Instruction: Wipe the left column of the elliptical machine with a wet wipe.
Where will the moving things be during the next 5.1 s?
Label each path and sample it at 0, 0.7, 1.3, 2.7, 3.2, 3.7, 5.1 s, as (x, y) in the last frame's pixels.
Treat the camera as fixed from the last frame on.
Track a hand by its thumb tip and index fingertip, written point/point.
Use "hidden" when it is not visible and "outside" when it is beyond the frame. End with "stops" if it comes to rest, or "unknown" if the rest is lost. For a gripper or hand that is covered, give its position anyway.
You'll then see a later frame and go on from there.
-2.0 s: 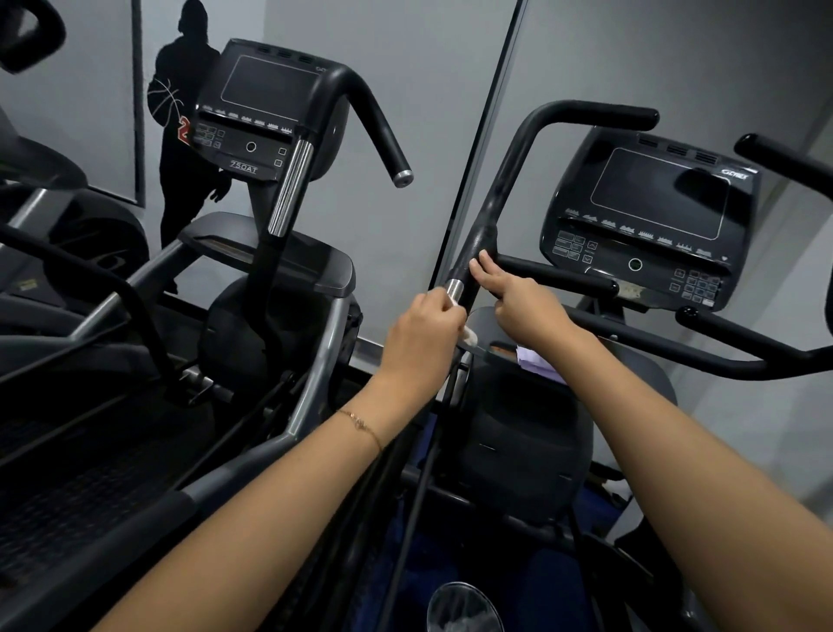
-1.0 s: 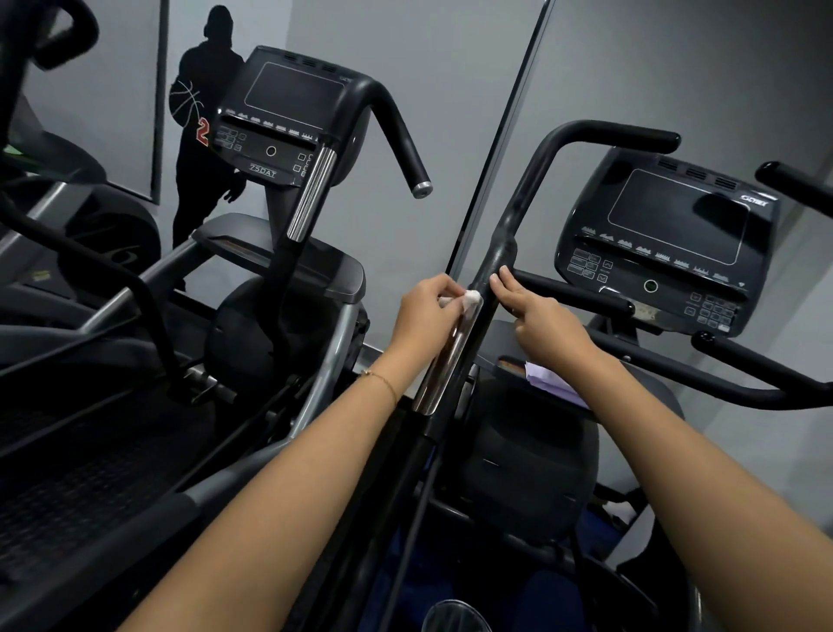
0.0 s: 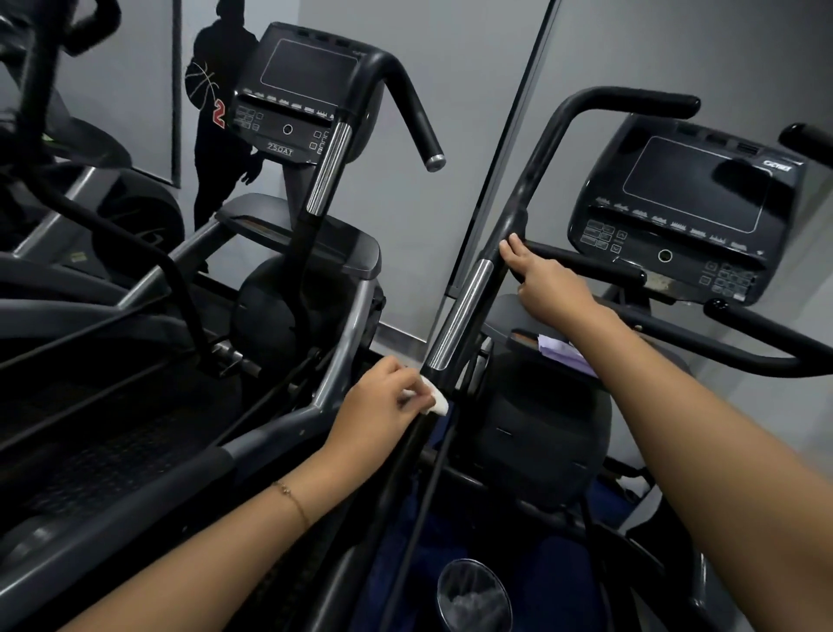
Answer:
white wet wipe: (435, 397) (470, 369) (467, 360) (483, 258) (477, 252) (453, 259) (442, 339)
left hand: (430, 398)/(421, 403) (462, 372)/(451, 370) (460, 352)/(446, 359) (484, 258)/(479, 265) (476, 260)/(474, 261) (454, 248)/(452, 257) (439, 393)/(425, 371)
right hand: (539, 283)/(501, 235) (536, 287)/(503, 237) (533, 289)/(502, 237) (530, 296)/(499, 239) (526, 296)/(500, 239) (515, 264)/(497, 228) (472, 331)/(452, 322)

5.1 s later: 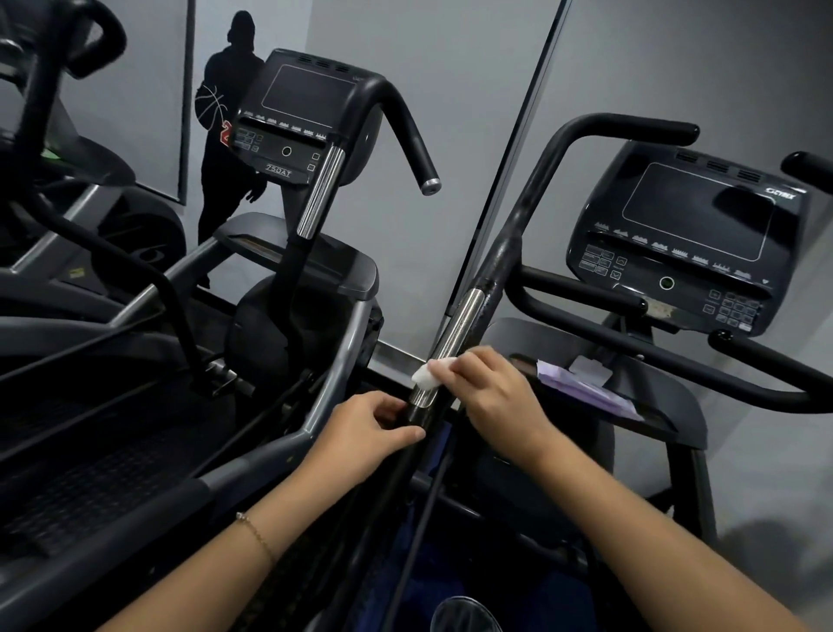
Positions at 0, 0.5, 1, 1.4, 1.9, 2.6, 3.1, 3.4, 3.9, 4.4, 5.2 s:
white wet wipe: (428, 374) (435, 370) (426, 386) (452, 323) (459, 320) (432, 380) (425, 404) (422, 407) (412, 426) (403, 452) (435, 272)
left hand: (424, 432)/(410, 407) (427, 430)/(413, 413) (426, 428)/(411, 410) (425, 429)/(411, 413) (423, 428)/(413, 412) (425, 428)/(413, 412) (425, 424)/(414, 410) (421, 425)/(417, 409) (399, 453)/(403, 422) (393, 465)/(406, 431) (429, 272)/(437, 273)
right hand: (460, 367)/(439, 356) (470, 376)/(441, 350) (461, 397)/(438, 370) (480, 328)/(465, 312) (484, 332)/(466, 312) (466, 394)/(438, 364) (456, 420)/(428, 387) (445, 421)/(426, 389) (440, 442)/(416, 410) (427, 465)/(406, 437) (518, 270)/(494, 239)

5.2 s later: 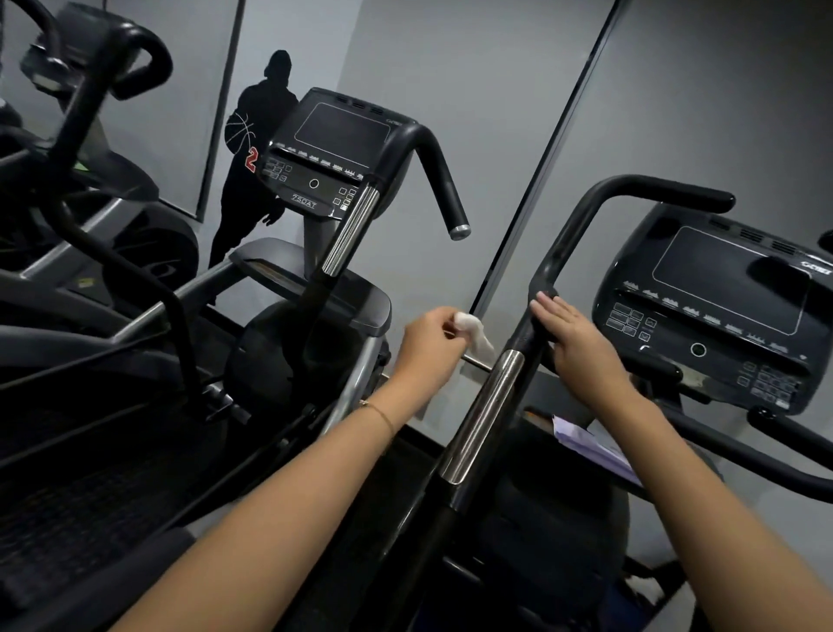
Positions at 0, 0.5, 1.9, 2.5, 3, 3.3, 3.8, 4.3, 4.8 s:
white wet wipe: (471, 328) (509, 334) (480, 391) (463, 419) (529, 372) (502, 385) (510, 398) (490, 408) (466, 469)
left hand: (465, 328)/(473, 330) (518, 331)/(505, 343) (475, 402)/(475, 402) (456, 423)/(463, 423) (478, 482)/(474, 435) (470, 498)/(464, 456) (470, 500)/(462, 458) (467, 499)/(459, 457) (444, 521)/(431, 477)
right hand: (558, 332)/(533, 297) (558, 341)/(532, 293) (560, 350)/(534, 291) (546, 369)/(543, 320) (543, 396)/(541, 362) (516, 407)/(511, 378) (510, 434)/(510, 394) (508, 415)/(493, 405) (478, 489)/(468, 471)

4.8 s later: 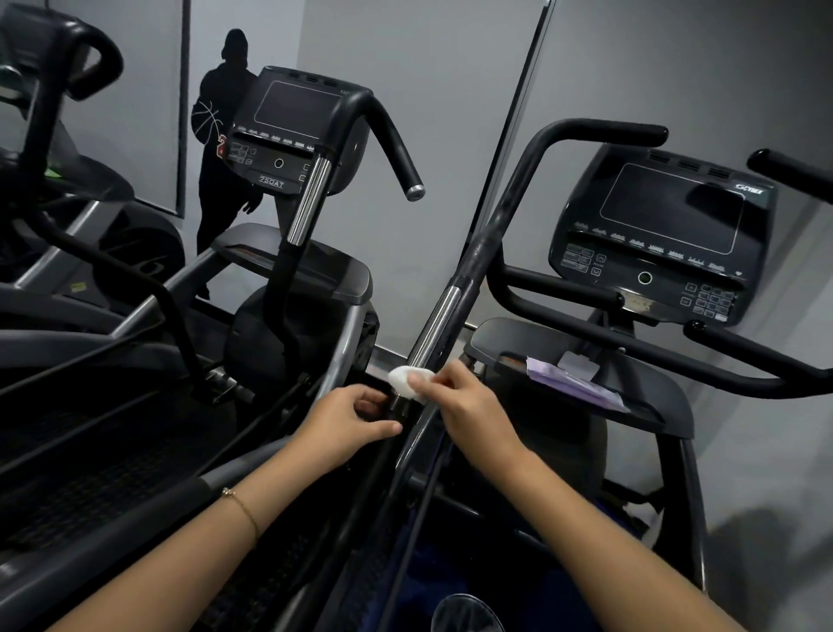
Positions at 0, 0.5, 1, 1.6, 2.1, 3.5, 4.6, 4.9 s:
white wet wipe: (407, 381) (407, 386) (403, 395) (435, 327) (425, 356) (454, 297) (447, 289) (461, 269)
left hand: (401, 428)/(389, 398) (394, 439)/(387, 408) (396, 436)/(386, 407) (396, 437)/(389, 412) (396, 437)/(391, 415) (398, 437)/(391, 416) (399, 428)/(389, 403) (465, 326)/(443, 300)
right hand: (413, 390)/(414, 385) (411, 391)/(416, 393) (405, 413)/(416, 388) (439, 337)/(442, 324) (454, 379)/(430, 345) (468, 315)/(460, 287) (458, 294)/(457, 288) (475, 270)/(469, 263)

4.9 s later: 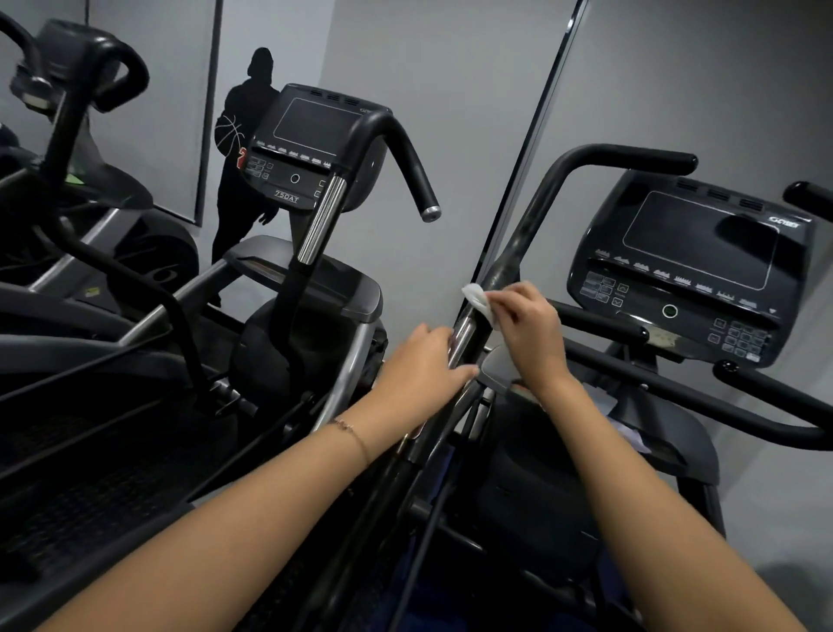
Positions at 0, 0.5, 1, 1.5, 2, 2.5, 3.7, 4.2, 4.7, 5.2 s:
white wet wipe: (478, 300) (490, 265) (503, 261) (500, 272) (512, 257) (512, 259) (508, 256) (482, 265) (477, 281) (515, 258)
left hand: (480, 363)/(457, 332) (491, 321)/(468, 312) (493, 322)/(470, 313) (493, 316)/(474, 312) (498, 304)/(483, 286) (504, 306)/(483, 296) (503, 310)/(481, 288) (496, 329)/(462, 335) (494, 327)/(460, 325) (514, 279)/(504, 260)
right hand: (492, 301)/(485, 293) (503, 274)/(497, 264) (514, 265)/(505, 252) (513, 285)/(502, 269) (524, 261)/(513, 252) (518, 272)/(508, 258) (519, 264)/(510, 253) (480, 258)/(490, 259) (499, 302)/(482, 287) (524, 265)/(515, 252)

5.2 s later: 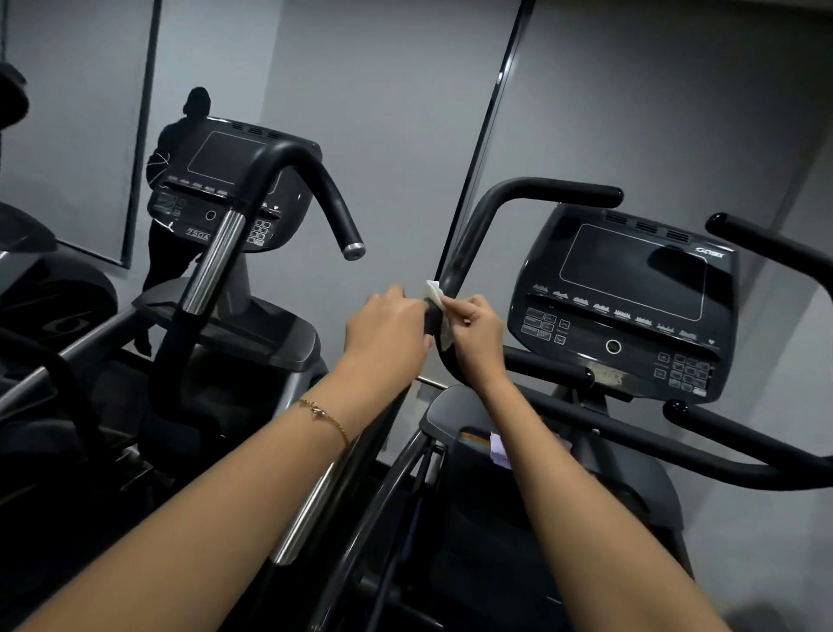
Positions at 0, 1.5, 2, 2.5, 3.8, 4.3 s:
white wet wipe: (439, 300) (433, 285) (431, 286) (431, 297) (408, 345) (422, 296)
left hand: (432, 326)/(421, 303) (441, 314)/(427, 301) (442, 313)/(427, 302) (438, 316)/(428, 299) (390, 405)/(418, 322) (424, 316)/(422, 271)
right hand: (448, 307)/(438, 293) (442, 291)/(436, 287) (444, 292)/(431, 286) (443, 308)/(432, 297) (418, 355)/(405, 342) (438, 307)/(431, 296)

